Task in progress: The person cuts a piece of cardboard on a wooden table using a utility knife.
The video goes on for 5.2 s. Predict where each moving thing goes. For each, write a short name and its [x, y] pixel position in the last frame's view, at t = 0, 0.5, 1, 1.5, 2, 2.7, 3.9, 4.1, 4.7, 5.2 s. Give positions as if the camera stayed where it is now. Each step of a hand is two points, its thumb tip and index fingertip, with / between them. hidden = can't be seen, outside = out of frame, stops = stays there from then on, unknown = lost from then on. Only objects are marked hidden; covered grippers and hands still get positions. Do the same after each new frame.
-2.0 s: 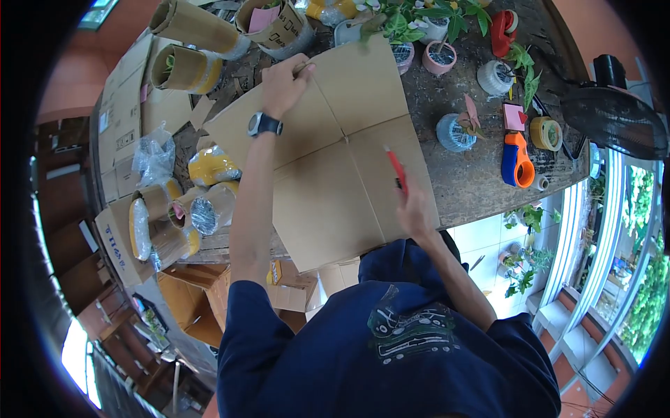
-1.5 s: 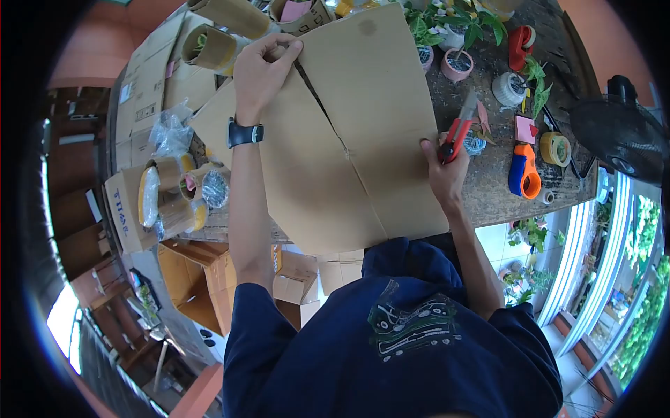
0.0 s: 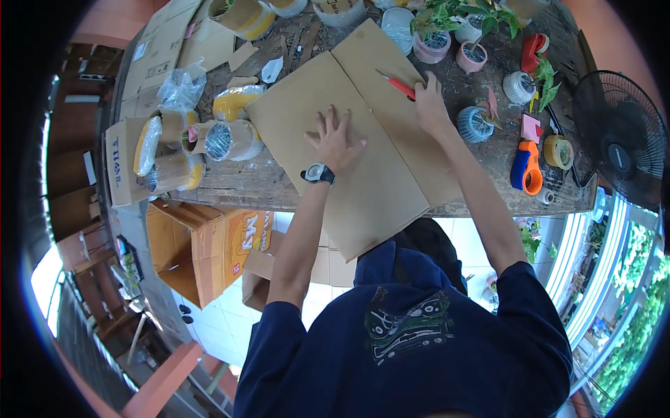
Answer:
red utility knife: [401, 87] [394, 131] [396, 131] [389, 127] [382, 123] [378, 119] [400, 152] [407, 161] [430, 202] [440, 228]
large cardboard sheet: [351, 141] [362, 140] stops
left hand: [362, 146]/[346, 112] [375, 125]/[370, 95] [365, 110]/[363, 104] [341, 93]/[343, 86] [362, 103]/[360, 93] stops
right hand: [419, 93]/[419, 81] [397, 150]/[399, 123] [397, 149]/[401, 124] [393, 148]/[392, 123] [390, 144]/[386, 118] [389, 145]/[381, 116] [411, 174]/[400, 145] [421, 188]/[409, 157] [439, 229]/[433, 198] [447, 249]/[445, 222]

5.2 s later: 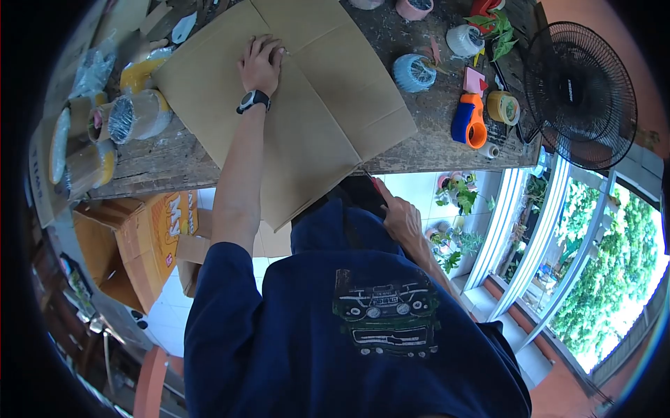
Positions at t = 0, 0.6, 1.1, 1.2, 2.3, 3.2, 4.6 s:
red utility knife: [377, 187] [394, 188] [324, 86] [315, 72] [300, 37] [297, 37] [291, 21]
large cardboard sheet: [289, 101] [289, 101] [282, 80] [283, 80] [276, 74] stops
left hand: [281, 50]/[278, 42] [276, 14]/outside outside outside [295, 8]/[275, 9] [296, 13]/[287, 4] [299, 5]/[279, 9]
right hand: [387, 210]/[382, 180] [392, 205]/[402, 177] [338, 121]/[332, 80] [329, 106]/[320, 65] [310, 66]/[304, 37] [315, 73]/[301, 34] [303, 48]/[301, 25]

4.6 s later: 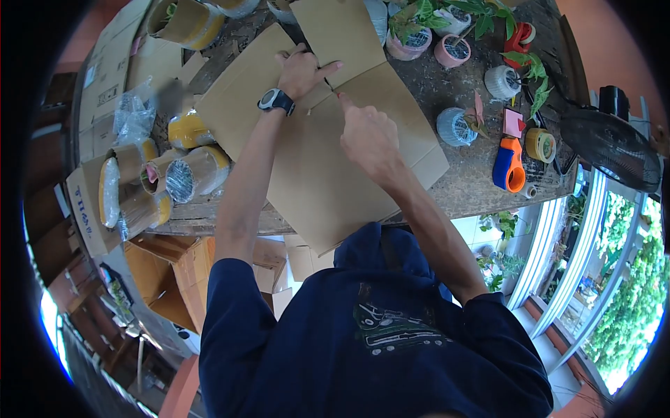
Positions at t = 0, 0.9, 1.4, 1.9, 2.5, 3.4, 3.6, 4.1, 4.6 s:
red utility knife: [340, 96] [343, 100] [348, 104] [350, 112] [360, 130] [374, 150] [388, 165] [396, 184] [402, 196]
large cardboard sheet: [322, 123] [322, 127] [319, 125] [318, 130] [315, 134] [315, 135] [313, 136] [309, 142] [306, 145]
left hand: [343, 68]/[323, 69] [345, 72]/[321, 72] [352, 67]/[321, 76] [350, 69]/[320, 78] [345, 70]/[315, 82] [347, 72]/[328, 79] [343, 72]/[324, 80] [339, 74]/[323, 80] [340, 87]/[335, 92]
right hand: [357, 128]/[351, 98] [358, 122]/[352, 100] [363, 126]/[357, 100] [366, 133]/[359, 112] [377, 145]/[364, 123] [394, 175]/[379, 149] [405, 184]/[390, 158] [413, 208]/[401, 181] [420, 227]/[406, 193]

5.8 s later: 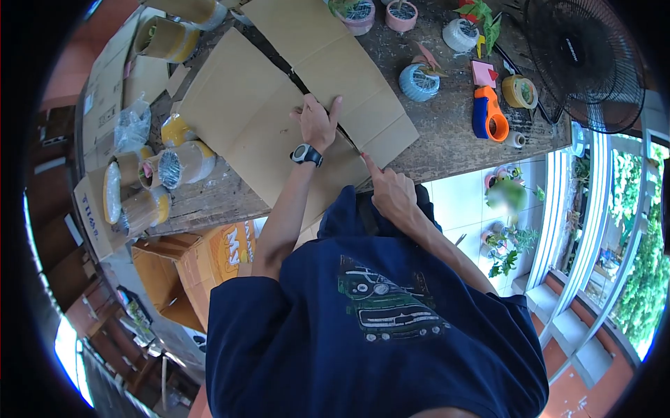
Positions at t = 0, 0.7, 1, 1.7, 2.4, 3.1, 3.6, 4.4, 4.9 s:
red utility knife: [364, 158] [369, 166] [374, 166] [416, 181] [406, 156] [517, 216] [480, 189] [439, 86] [453, 75]
large cardboard sheet: [267, 125] [264, 129] [265, 129] [267, 132] [260, 140] [257, 116] [255, 123] stops
long cardboard strip: [337, 68] [337, 68] [337, 68] [337, 68] [291, 102] [329, 158] [356, 189] [352, 169] [342, 155]
blue ribbed pot with pink-leaved plant: [419, 82] [419, 82] [419, 82] [419, 82] [419, 82] [419, 82] [419, 82] [418, 80] [427, 65]
left hand: [339, 98]/[317, 101] [317, 94]/[313, 98] [319, 94]/[316, 99] [311, 95]/[313, 101] [309, 130]/[306, 121] [329, 140]/[318, 121] [259, 230]/[279, 198] [295, 223]/[272, 210] [283, 206]/[264, 198]
right hand: [381, 189]/[370, 154] [388, 195]/[376, 163] [390, 195]/[378, 162] [426, 206]/[423, 173] [400, 161]/[406, 157] [497, 196]/[508, 211] [472, 183]/[473, 183] [416, 96]/[435, 72] [426, 76]/[443, 56]

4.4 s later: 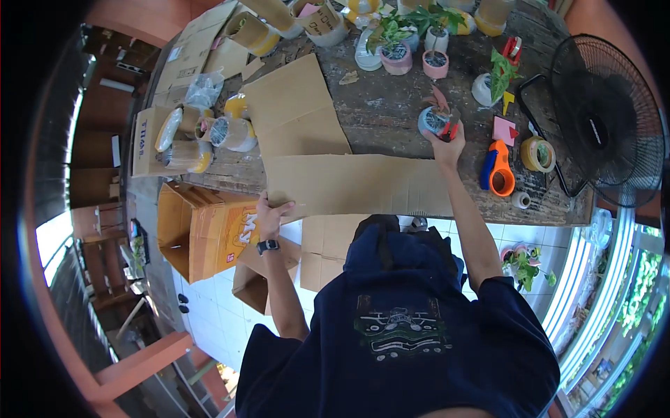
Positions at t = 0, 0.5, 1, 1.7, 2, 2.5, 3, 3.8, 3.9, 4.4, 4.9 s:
red utility knife: [449, 130] [463, 121] [464, 132] [379, 147] [381, 142] [395, 190] [386, 143] [386, 141] [391, 159] [400, 149] [398, 167]
long cardboard strip: [361, 186] [354, 171] [362, 157] stops
blue ribbed pot with pink-leaved plant: [434, 122] [446, 110] [460, 104] stops
left hand: [292, 205]/[280, 189] [291, 192]/[280, 181] [305, 184]/[277, 170] [370, 180]/[361, 146] [372, 179]/[364, 144] [375, 184]/[371, 145] [385, 177]/[374, 140] [379, 170]/[377, 139] [383, 176]/[377, 138] stops
right hand: [426, 134]/[448, 117] [439, 119]/[458, 103] [450, 124]/[458, 126] [381, 175]/[384, 141] [382, 172]/[385, 138] [401, 215]/[399, 187] [391, 162]/[390, 140] [388, 172]/[390, 140] [395, 185]/[395, 154] [407, 167]/[405, 144] [405, 192]/[403, 167]

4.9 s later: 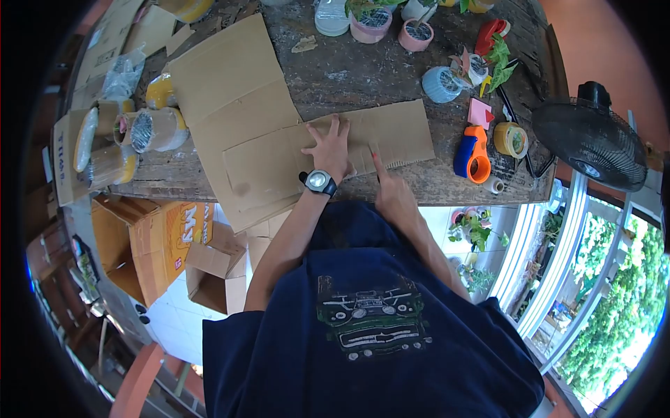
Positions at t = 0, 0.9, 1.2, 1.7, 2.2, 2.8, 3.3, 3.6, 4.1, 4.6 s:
red utility knife: [375, 159] [395, 192] [384, 125] [404, 180] [376, 132] [385, 126] [403, 170] [390, 132] [403, 134] [414, 185]
long cardboard strip: [331, 149] [331, 149] [332, 149] [324, 150] [317, 152] stops
left hand: [347, 166]/[346, 122] [359, 168]/[347, 122] [356, 164]/[346, 122] [351, 170]/[343, 126] [355, 163]/[353, 129] [360, 161]/[354, 129] stops
right hand: [385, 189]/[380, 159] [403, 211]/[398, 180] [393, 149]/[388, 120] [412, 200]/[410, 168] [382, 159]/[381, 130] [392, 150]/[389, 121] [411, 189]/[408, 159] [399, 154]/[395, 127] [409, 153]/[406, 124] [423, 200]/[416, 174]

